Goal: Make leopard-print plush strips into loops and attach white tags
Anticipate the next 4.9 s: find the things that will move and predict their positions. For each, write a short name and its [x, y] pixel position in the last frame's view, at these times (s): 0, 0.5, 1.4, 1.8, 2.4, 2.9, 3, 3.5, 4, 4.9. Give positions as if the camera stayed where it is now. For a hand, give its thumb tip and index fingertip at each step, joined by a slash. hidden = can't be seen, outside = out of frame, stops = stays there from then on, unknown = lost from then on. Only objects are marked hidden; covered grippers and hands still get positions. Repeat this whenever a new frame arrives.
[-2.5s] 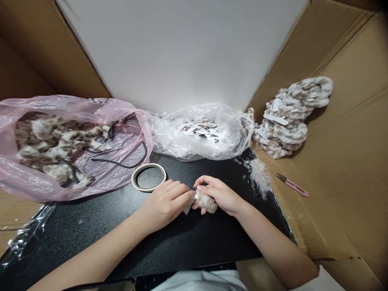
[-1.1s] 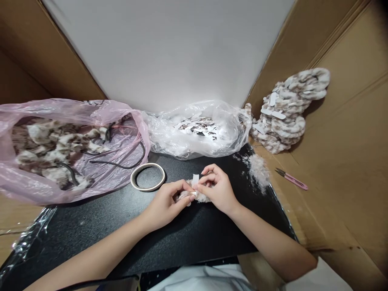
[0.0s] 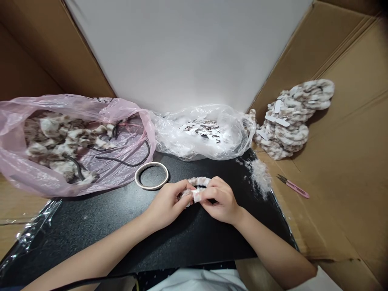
leopard-print plush loop with white tag: [198, 188] [194, 182] [197, 191] [199, 193] [196, 187] [195, 188] [195, 188] [190, 189] [189, 193] [196, 211]
left hand: [194, 195]/[195, 198] [188, 195]/[194, 194] [197, 193]/[191, 207] [195, 196]/[192, 206] [192, 194]/[192, 193] [194, 193]/[190, 197] [193, 194]/[189, 199] [191, 197]/[188, 204] [195, 201]/[187, 197] [192, 196]/[193, 196]
right hand: [202, 195]/[201, 202] [203, 195]/[206, 201] [204, 198]/[199, 202] [194, 203]/[198, 188] [195, 204]/[200, 182] [194, 205]/[199, 185] [193, 205]/[197, 185] [193, 199]/[187, 198] [196, 193]/[196, 195] [195, 192]/[199, 188]

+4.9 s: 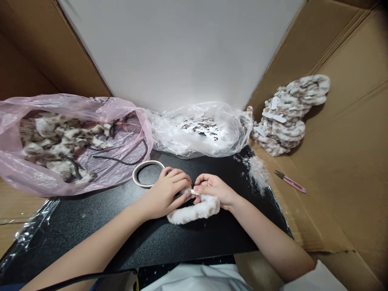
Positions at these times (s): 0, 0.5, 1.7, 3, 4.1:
leopard-print plush loop with white tag: [194, 207] [192, 214] [198, 200] [195, 201] [199, 203]
left hand: [189, 192]/[191, 193] [189, 195]/[189, 199] [187, 189]/[188, 184] [189, 184]/[185, 194] [189, 194]/[189, 198]
right hand: [192, 189]/[197, 185] [188, 200]/[196, 191] [192, 195]/[203, 185] [199, 180]/[206, 179] [197, 182]/[198, 188]

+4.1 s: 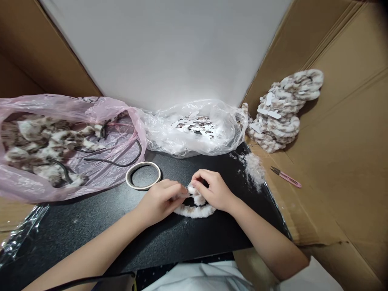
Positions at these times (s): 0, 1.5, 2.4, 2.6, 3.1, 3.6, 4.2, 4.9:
leopard-print plush loop with white tag: [195, 203] [186, 204] [192, 207] [192, 208] [183, 204] [193, 215] [186, 202] [179, 206]
left hand: [185, 195]/[185, 198] [183, 189]/[178, 193] [181, 196]/[184, 197] [184, 196]/[183, 199] [182, 191]/[180, 192] [183, 200]/[183, 201] [192, 188]/[196, 193] [188, 189]/[187, 194]
right hand: [193, 181]/[194, 187] [192, 188]/[186, 191] [190, 189]/[190, 195] [191, 185]/[190, 193] [188, 196]/[183, 197] [191, 203]/[193, 197] [188, 188]/[197, 183] [183, 191]/[185, 185]

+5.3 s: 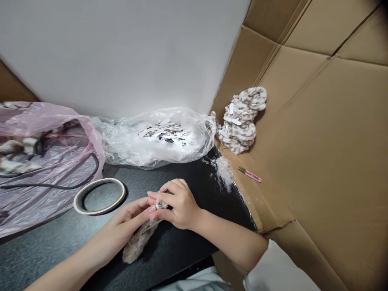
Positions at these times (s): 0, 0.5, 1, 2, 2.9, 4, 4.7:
leopard-print plush loop with white tag: [144, 233] [143, 221] [141, 228] [139, 222] [143, 228] [145, 231] [142, 227]
pink thread snips: [250, 175] [250, 175] [250, 172] [159, 192] [159, 197] [159, 197] [182, 175]
left hand: [157, 209]/[166, 205] [153, 208]/[155, 212] [154, 202]/[153, 212] [148, 191]/[148, 198] [153, 195]/[152, 201] [154, 197]/[155, 202] [151, 197]/[151, 204]
right hand: [144, 216]/[146, 196] [157, 202]/[155, 197] [248, 174]/[250, 174] [163, 195]/[170, 206] [161, 200]/[167, 206] [159, 201]/[169, 208] [185, 177]/[183, 179]

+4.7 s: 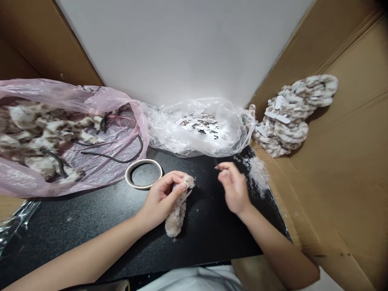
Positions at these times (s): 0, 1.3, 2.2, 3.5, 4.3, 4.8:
leopard-print plush loop with white tag: [178, 210] [217, 198] [332, 55] hidden hidden hidden
pink thread snips: [221, 169] [286, 184] stops
leopard-print plush strip with black cord: hidden hidden hidden [37, 123] [1, 85] hidden
left hand: [187, 184]/[186, 190] [205, 182]/[201, 188] [196, 182]/[202, 171] [82, 132]/[84, 126] [57, 67]/[59, 82] [21, 60]/[25, 81]
right hand: [221, 171]/[217, 172] [232, 173]/[233, 185] [346, 47]/[329, 53] [220, 193]/[214, 189] [217, 189]/[212, 192] [217, 189]/[212, 193]

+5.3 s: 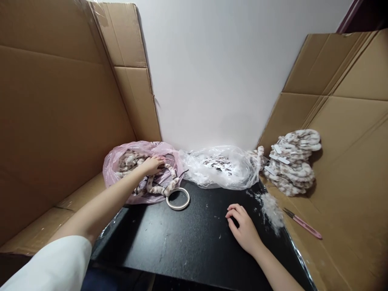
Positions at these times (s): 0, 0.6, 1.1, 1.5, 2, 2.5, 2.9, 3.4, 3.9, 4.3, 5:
leopard-print plush strip with black cord: [156, 163] [145, 117] [193, 162] [200, 211] [215, 198] [199, 196] [191, 201] [179, 191] [186, 200] [191, 209] [203, 220]
left hand: [161, 169]/[165, 166] [147, 107]/[144, 113] [184, 143]/[181, 152] [211, 183]/[204, 189] [210, 204]/[216, 209] [186, 196]/[174, 205] [186, 200]/[177, 211] [161, 185]/[147, 197] [163, 186]/[167, 200] [196, 182]/[195, 180] [212, 207]/[209, 220]
right hand: [232, 218]/[228, 221] [220, 191]/[217, 190] [197, 194]/[191, 199] [213, 190]/[211, 183] [247, 169]/[247, 180] [226, 207]/[227, 205] [191, 206]/[191, 210] [219, 209]/[223, 218] [234, 213]/[239, 225] [212, 219]/[213, 217] [215, 196]/[212, 198]

